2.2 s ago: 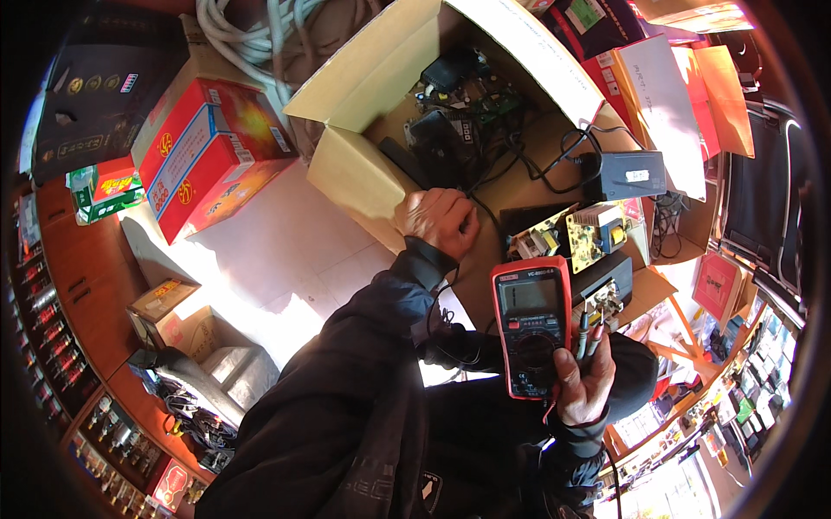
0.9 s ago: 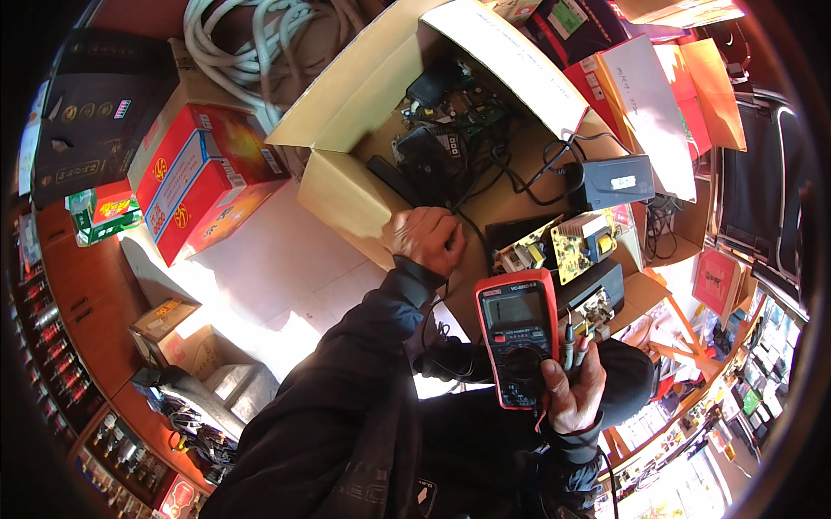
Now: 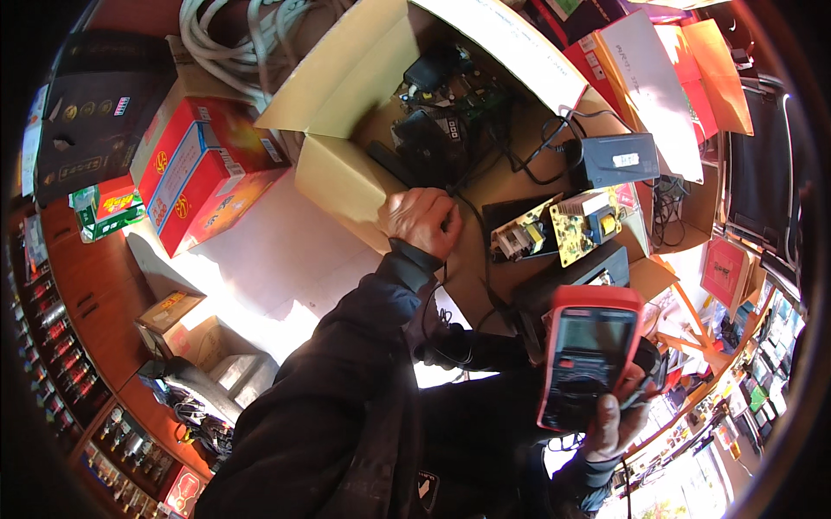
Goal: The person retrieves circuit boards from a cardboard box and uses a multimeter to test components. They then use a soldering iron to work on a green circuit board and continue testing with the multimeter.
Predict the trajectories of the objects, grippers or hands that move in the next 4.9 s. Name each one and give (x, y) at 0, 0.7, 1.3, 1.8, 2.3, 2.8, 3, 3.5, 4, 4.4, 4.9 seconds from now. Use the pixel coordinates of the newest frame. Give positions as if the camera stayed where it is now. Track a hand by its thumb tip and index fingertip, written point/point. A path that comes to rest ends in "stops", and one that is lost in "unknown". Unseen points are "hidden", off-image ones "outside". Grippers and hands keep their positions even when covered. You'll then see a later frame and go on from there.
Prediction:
red digital multimeter: (588, 359) (608, 364) (612, 361) (616, 348) (617, 345) (615, 346) (615, 345) (615, 344) (637, 362) (630, 373) (621, 389)
red-lead test probe: (640, 394) (646, 421) (651, 424) (654, 397) (660, 395) (656, 395) (656, 396) (657, 390) (666, 418) (659, 435) hidden
black-lead test probe: (634, 392) (637, 416) (643, 417) (648, 390) (652, 389) (650, 390) (648, 390) (650, 383) (661, 413) (653, 431) hidden
small black plug adapter: (431, 69) (425, 70) (422, 90) (438, 130) (442, 133) (443, 140) (443, 140) (443, 140) (443, 140) hidden hidden
left hand: (454, 207)/(451, 206) (429, 87)/(400, 68) (424, 119)/(389, 94) (426, 163)/(410, 139) (454, 165)/(449, 148) (462, 177)/(463, 168) (447, 211)/(448, 209) (454, 208)/(453, 208) (455, 170)/(449, 164) (455, 89)/(450, 85) (446, 80)/(442, 76)
right hand: (609, 397)/(623, 359) (615, 411)/(630, 385) (620, 411)/(643, 375) (626, 393)/(645, 356) (629, 389)/(644, 355) (624, 391)/(641, 356) (627, 389)/(643, 355) (629, 385)/(643, 353) (638, 408)/(653, 384) (632, 418)/(647, 399) (630, 412)/(642, 391)

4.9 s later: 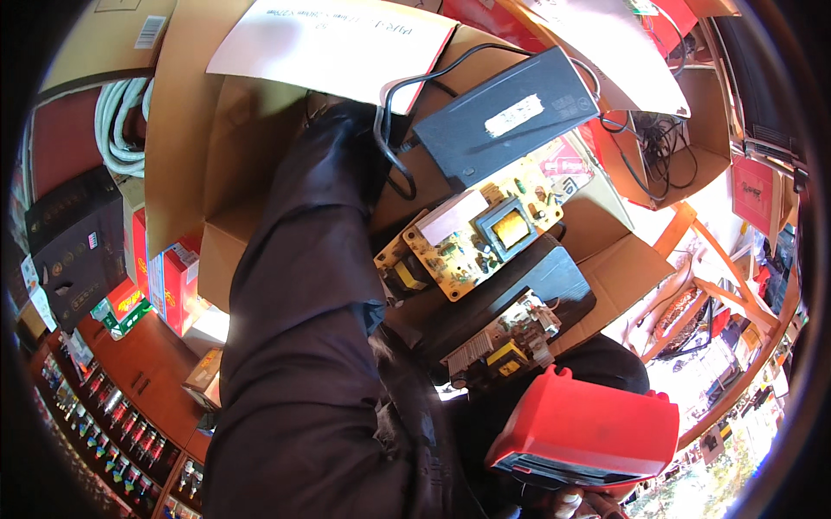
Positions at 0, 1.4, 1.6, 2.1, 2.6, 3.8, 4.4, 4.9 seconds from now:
red digital multimeter: (584, 435) (567, 457) (559, 475) (542, 467) (525, 508) outside (573, 505) (605, 437)
red-lead test probe: hidden (607, 480) (590, 495) (585, 476) (549, 497) outside (574, 518) outside
black-lead test probe: hidden (608, 476) (591, 492) (583, 474) (546, 496) outside (578, 517) outside
yellow circuit board with blue transformer: hidden hidden hidden outside outside (711, 453) stops
left hand: (353, 83)/(348, 80) outside outside outside outside outside/(609, 509) (550, 518)/(587, 488) (597, 451)/(612, 421)
right hand: (585, 473)/(622, 431) (581, 479)/(590, 470) (574, 494)/(582, 485) (558, 480)/(567, 469) (529, 507)/(541, 492) outside/(568, 518) outside/(569, 514) outside

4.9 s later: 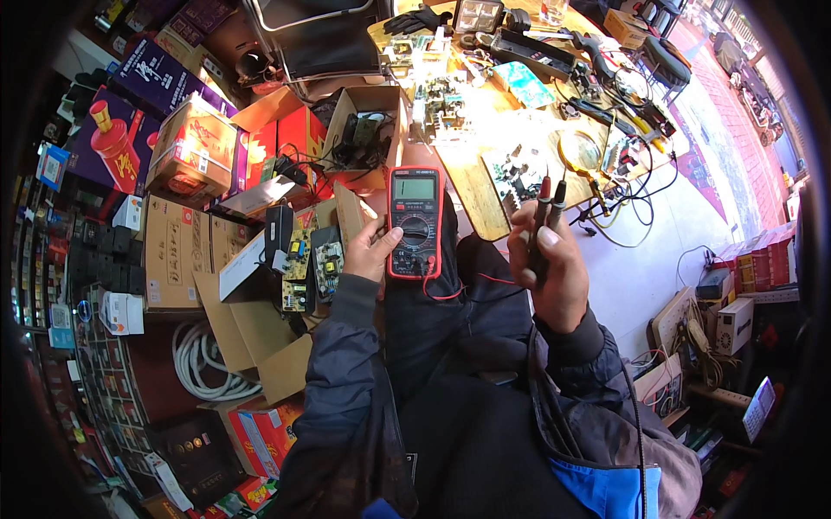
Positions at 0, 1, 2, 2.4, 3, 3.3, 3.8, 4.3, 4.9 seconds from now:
red digital multimeter: (415, 223) (398, 213) stops
red-lead test probe: (540, 221) (390, 249) (426, 167) (431, 167) (431, 168) (432, 169) (438, 171) (456, 177) (452, 174)
black-lead test probe: (554, 218) (575, 216) (560, 165) (525, 160) (514, 158) stops
left hand: (397, 230)/(397, 218) (375, 239)/(388, 218) (449, 152)/(450, 144) (451, 152)/(453, 146) (451, 153)/(454, 146) (453, 153)/(454, 146) (458, 155)/(461, 147) (471, 160)/(469, 146) (468, 155)/(468, 144)
right hand: (543, 229)/(516, 218) (567, 225)/(552, 194) (544, 162)/(539, 142) (514, 155)/(517, 148) (502, 151)/(505, 145) stops

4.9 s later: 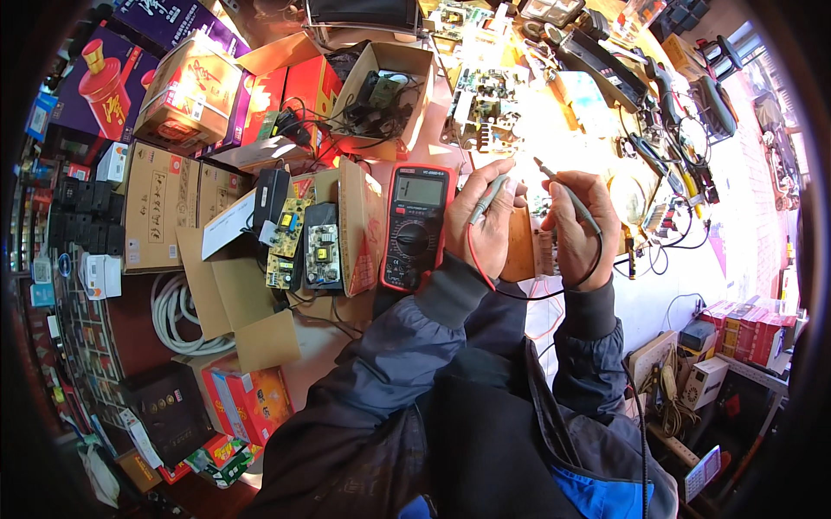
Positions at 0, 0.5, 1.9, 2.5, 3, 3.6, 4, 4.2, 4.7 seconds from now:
red digital multimeter: (415, 228) (415, 228) (415, 228) (415, 228) (415, 228) (415, 228) (405, 235) (405, 240) (651, 210)
red-lead test probe: (487, 199) (485, 202) hidden (497, 268) (236, 334) (301, 300) (341, 279) (355, 272) (477, 136)
black-lead test probe: (569, 195) (570, 194) (570, 194) (526, 275) (214, 370) (283, 322) (330, 291) (346, 280) (476, 168)
right hand: (558, 191)/(559, 180) (559, 189)/(560, 179) (561, 189)/(561, 178) (530, 285)/(528, 253) (472, 338)/(467, 305) (424, 337)/(424, 303) (426, 271)/(431, 243) (429, 303)/(438, 246) (660, 311)/(656, 211)

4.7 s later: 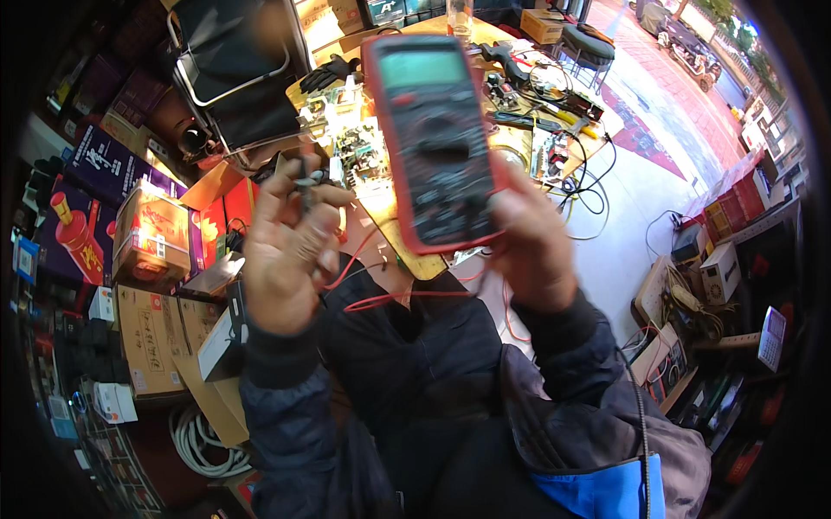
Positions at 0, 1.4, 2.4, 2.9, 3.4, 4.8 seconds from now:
red digital multimeter: (432, 143) (459, 88) stops
red-lead test probe: (309, 175) (303, 339) (529, 84) (493, 86) hidden hidden
black-lead test probe: (299, 188) (284, 356) (543, 79) (510, 86) hidden hidden
yellow circuit board with blue transformer: (361, 156) (361, 156) (361, 156) (361, 159) (349, 146) (366, 245)
left hand: (312, 211)/(298, 167) (306, 375)/(293, 316) (379, 262)/(367, 232) (364, 191)/(347, 183) (338, 193)/(344, 188) (389, 301)/(381, 273)
right hand: (497, 201)/(469, 144) (489, 87)/(499, 80) (534, 87)/(542, 83) (514, 119)/(516, 100) (459, 230)/(460, 201) (426, 274)/(377, 263)

